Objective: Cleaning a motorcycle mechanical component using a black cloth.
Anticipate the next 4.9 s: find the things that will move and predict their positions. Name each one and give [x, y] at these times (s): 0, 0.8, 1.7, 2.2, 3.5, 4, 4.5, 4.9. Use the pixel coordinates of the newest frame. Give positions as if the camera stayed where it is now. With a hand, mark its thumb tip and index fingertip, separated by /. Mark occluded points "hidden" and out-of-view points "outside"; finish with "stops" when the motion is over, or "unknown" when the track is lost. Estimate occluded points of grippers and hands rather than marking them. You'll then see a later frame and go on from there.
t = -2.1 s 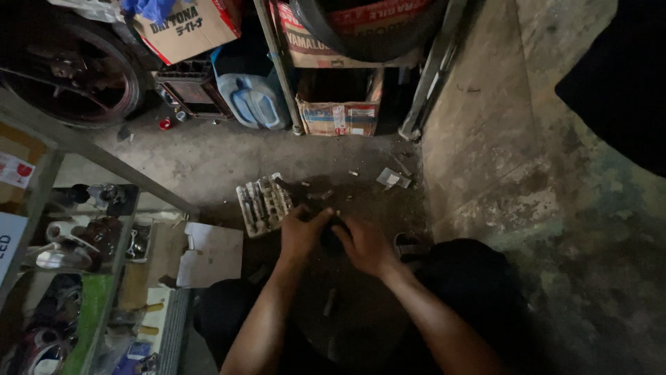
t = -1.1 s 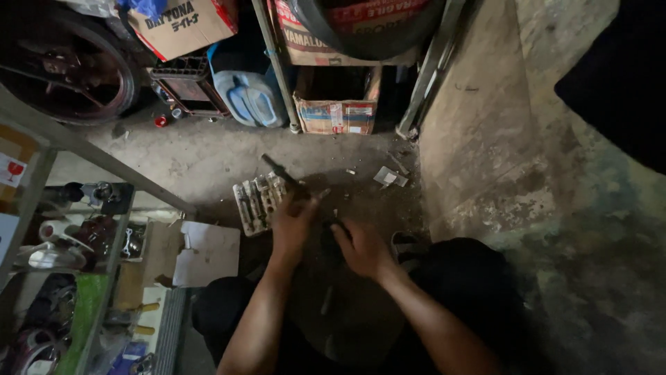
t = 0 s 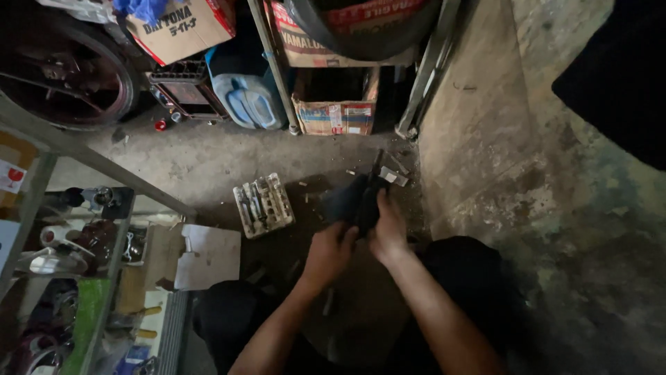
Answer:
black cloth: [352, 203] [365, 208] [387, 203] [375, 240] [413, 180] [385, 190] [418, 168] [379, 198]
long dark metal shaft: [367, 198] [371, 203] [342, 212] [327, 227] [358, 202] [360, 194] [351, 192] [350, 205]
left hand: [355, 230]/[348, 233] [352, 234]/[357, 245] [301, 239]/[306, 226] [294, 243]/[302, 231] [324, 222]/[329, 219] [328, 218]/[333, 216] [318, 214]/[314, 224] [323, 219]/[321, 221]
right hand: [384, 192]/[371, 189] [380, 198]/[366, 201] [420, 181]/[392, 180] [372, 218]/[368, 224] [447, 138]/[429, 143] [413, 145]/[391, 157] [468, 140]/[441, 137] [382, 172]/[382, 170]

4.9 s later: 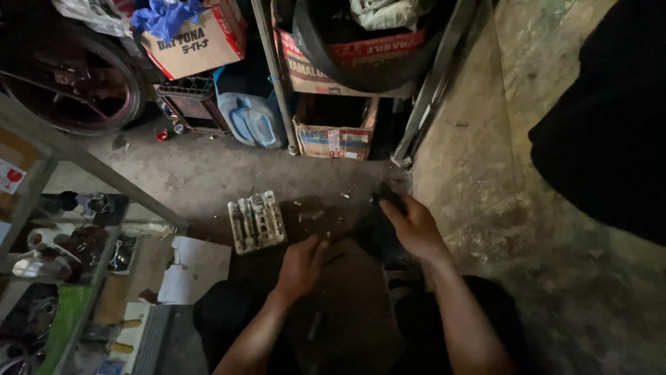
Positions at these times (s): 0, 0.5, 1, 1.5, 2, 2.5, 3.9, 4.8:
black cloth: [381, 227] [386, 223] [426, 212] [398, 221] [376, 222] [340, 239] [337, 263] [338, 269]
long dark metal shaft: [352, 231] [358, 238] [351, 222] [359, 238] [341, 227] [340, 226] [311, 233] [307, 230]
left hand: [325, 243]/[322, 246] [329, 249]/[326, 257] [317, 245]/[319, 256] [326, 252]/[325, 263] [317, 246]/[334, 250] [330, 255]/[345, 253] [312, 229]/[311, 220] [311, 229]/[305, 224]
right hand: [385, 202]/[385, 199] [391, 199]/[384, 196] [459, 183]/[454, 181] [405, 197]/[399, 202] [408, 201]/[385, 197] [357, 229]/[353, 243] [336, 249]/[337, 232] [330, 249]/[332, 242]

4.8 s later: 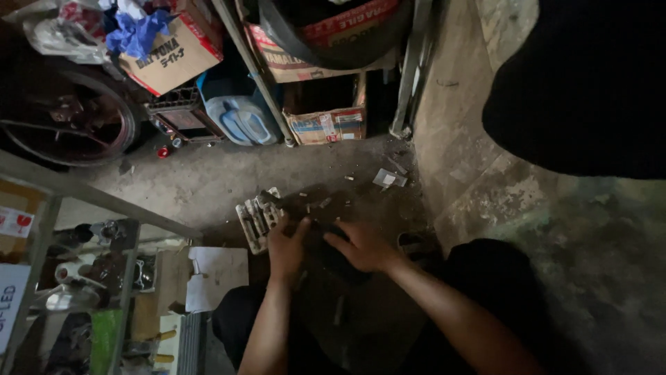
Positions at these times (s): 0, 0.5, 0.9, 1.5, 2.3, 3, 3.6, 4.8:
black cloth: [339, 255] [341, 263] [329, 254] [327, 253] [345, 245] [350, 236] [346, 227] [336, 219]
long dark metal shaft: [303, 222] [295, 216] [298, 217] [288, 210] [265, 199] [298, 202] [339, 200] [343, 199]
left hand: [306, 220]/[301, 216] [297, 222]/[298, 211] [303, 220]/[302, 214] [288, 214]/[289, 207] [272, 206]/[275, 199] [314, 229]/[318, 218] [320, 227]/[324, 228] [326, 229]/[337, 238]
right hand: [327, 238]/[329, 229] [332, 234]/[316, 237] [323, 239]/[318, 234] [324, 237]/[320, 242] [339, 237]/[345, 225] [345, 215]/[339, 198] [353, 200]/[345, 201] [344, 211]/[334, 202]

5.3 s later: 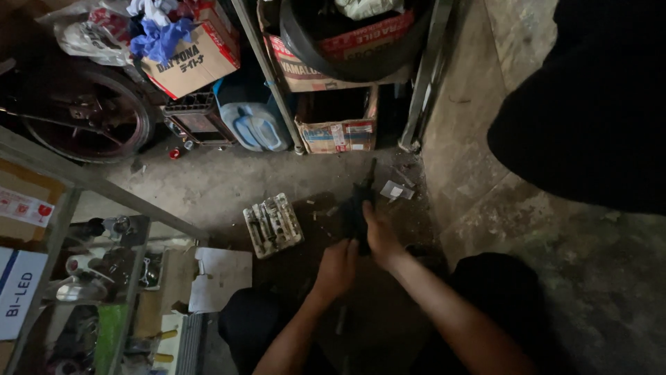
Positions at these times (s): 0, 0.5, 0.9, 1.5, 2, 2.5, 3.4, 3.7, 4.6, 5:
black cloth: [357, 217] [356, 214] [350, 217] [359, 215] [363, 214] [355, 218] [390, 196] [359, 215] [346, 239] [351, 216]
long dark metal shaft: [363, 203] [357, 203] [350, 206] [359, 211] [361, 214] [338, 210] [365, 230] [339, 208] [332, 234] [342, 210]
left hand: [355, 243]/[352, 253] [342, 242]/[350, 249] [340, 241]/[339, 241] [346, 247]/[341, 243] [353, 250]/[346, 245] [322, 233]/[332, 245] [348, 247]/[351, 258] [328, 238]/[342, 245] [314, 236]/[318, 239] [323, 232]/[339, 234]
right hand: [368, 204]/[352, 212] [355, 211]/[347, 215] [348, 217]/[342, 208] [371, 204]/[360, 198] [377, 201]/[365, 198] [381, 200]/[370, 192] [424, 178]/[405, 169] [379, 199]/[377, 201] [359, 238]/[351, 214] [355, 216]/[363, 199]

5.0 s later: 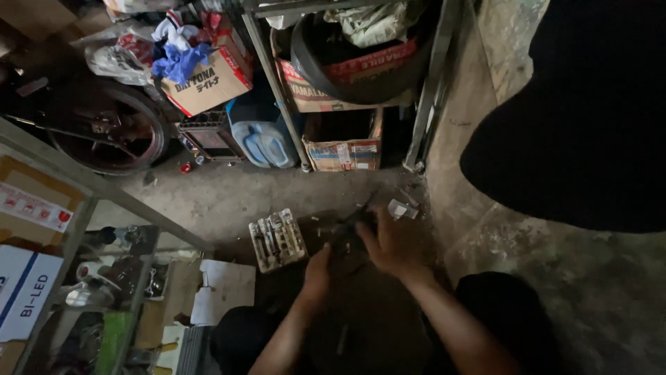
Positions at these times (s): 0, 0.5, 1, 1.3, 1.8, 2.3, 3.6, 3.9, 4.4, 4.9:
black cloth: [357, 231] [396, 200] [402, 200] [392, 220] [402, 213] [378, 234] [368, 253] [383, 240] [393, 227] [390, 236]
long dark metal shaft: [348, 225] [361, 226] [365, 229] [366, 241] [369, 242] [360, 245] [360, 229] [362, 229] [368, 225] [384, 222]
left hand: [328, 246]/[344, 249] [335, 256]/[347, 261] [342, 256]/[348, 257] [350, 263]/[349, 277] [350, 267]/[348, 280] [346, 268]/[341, 276] [331, 261]/[351, 266] [331, 264]/[348, 264] [340, 260]/[353, 256] [357, 262]/[363, 258]
right hand: [361, 231]/[368, 215] [383, 201]/[400, 188] [392, 198]/[410, 187] [379, 223]/[393, 207] [389, 215]/[403, 205] [370, 230]/[385, 215] [359, 255]/[371, 235] [374, 243]/[385, 226] [386, 222]/[402, 211] [395, 229]/[397, 211]

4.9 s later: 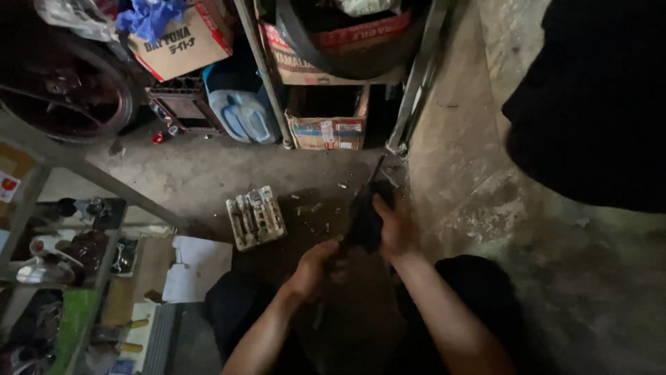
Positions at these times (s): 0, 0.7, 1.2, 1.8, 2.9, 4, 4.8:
black cloth: [368, 217] [371, 198] [369, 210] [360, 180] [316, 183] [323, 183] [314, 201]
long dark metal shaft: [363, 202] [350, 201] [349, 207] [332, 215] [285, 217] [310, 233] [306, 237]
left hand: [334, 242]/[341, 238] [333, 234]/[325, 240] [334, 238]/[327, 242] [312, 258]/[307, 265] [285, 271]/[281, 267] [295, 276]/[296, 292] [297, 268]/[308, 269]
right hand: [374, 209]/[377, 192] [359, 197]/[374, 184] [355, 209]/[372, 195] [352, 179]/[365, 164] [303, 187]/[319, 174] [325, 174]/[330, 170] [325, 179]/[305, 184]

